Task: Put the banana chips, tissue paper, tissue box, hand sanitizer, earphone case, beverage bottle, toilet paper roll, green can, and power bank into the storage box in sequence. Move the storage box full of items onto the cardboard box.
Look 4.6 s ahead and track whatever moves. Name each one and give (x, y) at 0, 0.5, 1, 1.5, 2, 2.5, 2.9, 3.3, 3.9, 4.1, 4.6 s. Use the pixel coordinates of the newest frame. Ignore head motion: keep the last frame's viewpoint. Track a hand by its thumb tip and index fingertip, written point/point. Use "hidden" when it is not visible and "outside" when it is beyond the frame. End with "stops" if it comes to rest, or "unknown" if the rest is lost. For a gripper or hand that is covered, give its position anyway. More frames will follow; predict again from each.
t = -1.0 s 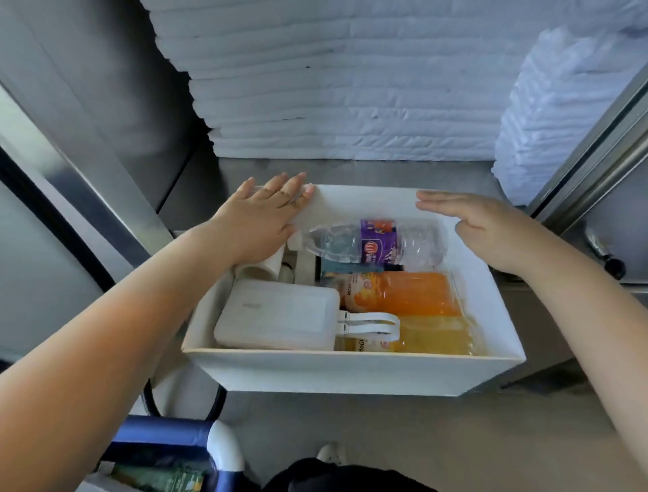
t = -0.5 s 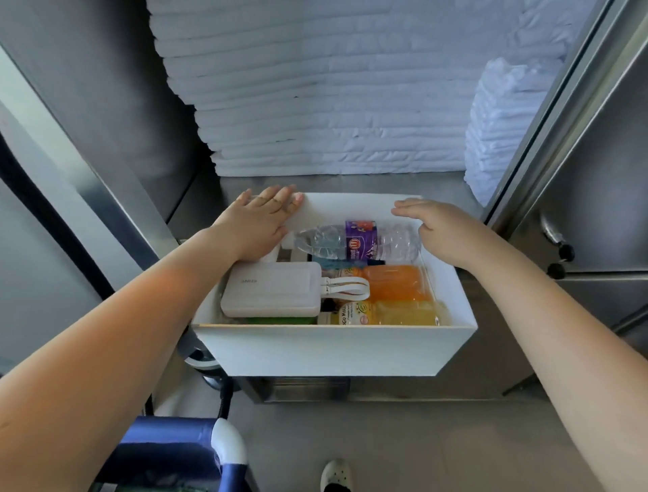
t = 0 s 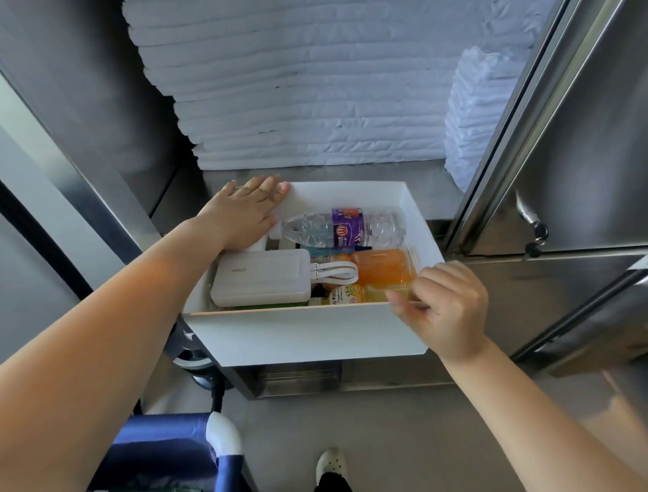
white storage box filled with items: (319, 274) (319, 274) (317, 276) (309, 272) (361, 292) outside outside outside outside outside outside
left hand: (274, 212)/(283, 177) (236, 269)/(244, 272) (254, 299)/(224, 308) (212, 262)/(217, 310) (247, 260)/(252, 317) outside outside outside outside outside outside
right hand: (392, 273)/(423, 305) (399, 262)/(418, 297) (410, 275)/(422, 307) (439, 246)/(433, 294) (527, 242)/(518, 300) outside unknown

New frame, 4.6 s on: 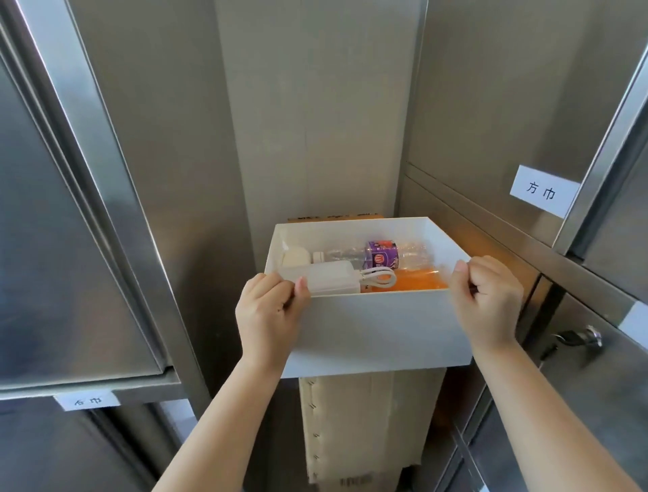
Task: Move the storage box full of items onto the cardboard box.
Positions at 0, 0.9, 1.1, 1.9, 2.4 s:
white storage box filled with items: (369, 296) (362, 246) (356, 237) (339, 208) (336, 203)
left hand: (298, 268)/(289, 307) (308, 225)/(303, 249) (305, 219)/(302, 240) (301, 192)/(296, 208) (298, 188)/(295, 205)
right hand: (467, 254)/(461, 290) (428, 216)/(425, 236) (418, 209)/(416, 228) (385, 184)/(384, 200) (377, 180)/(378, 195)

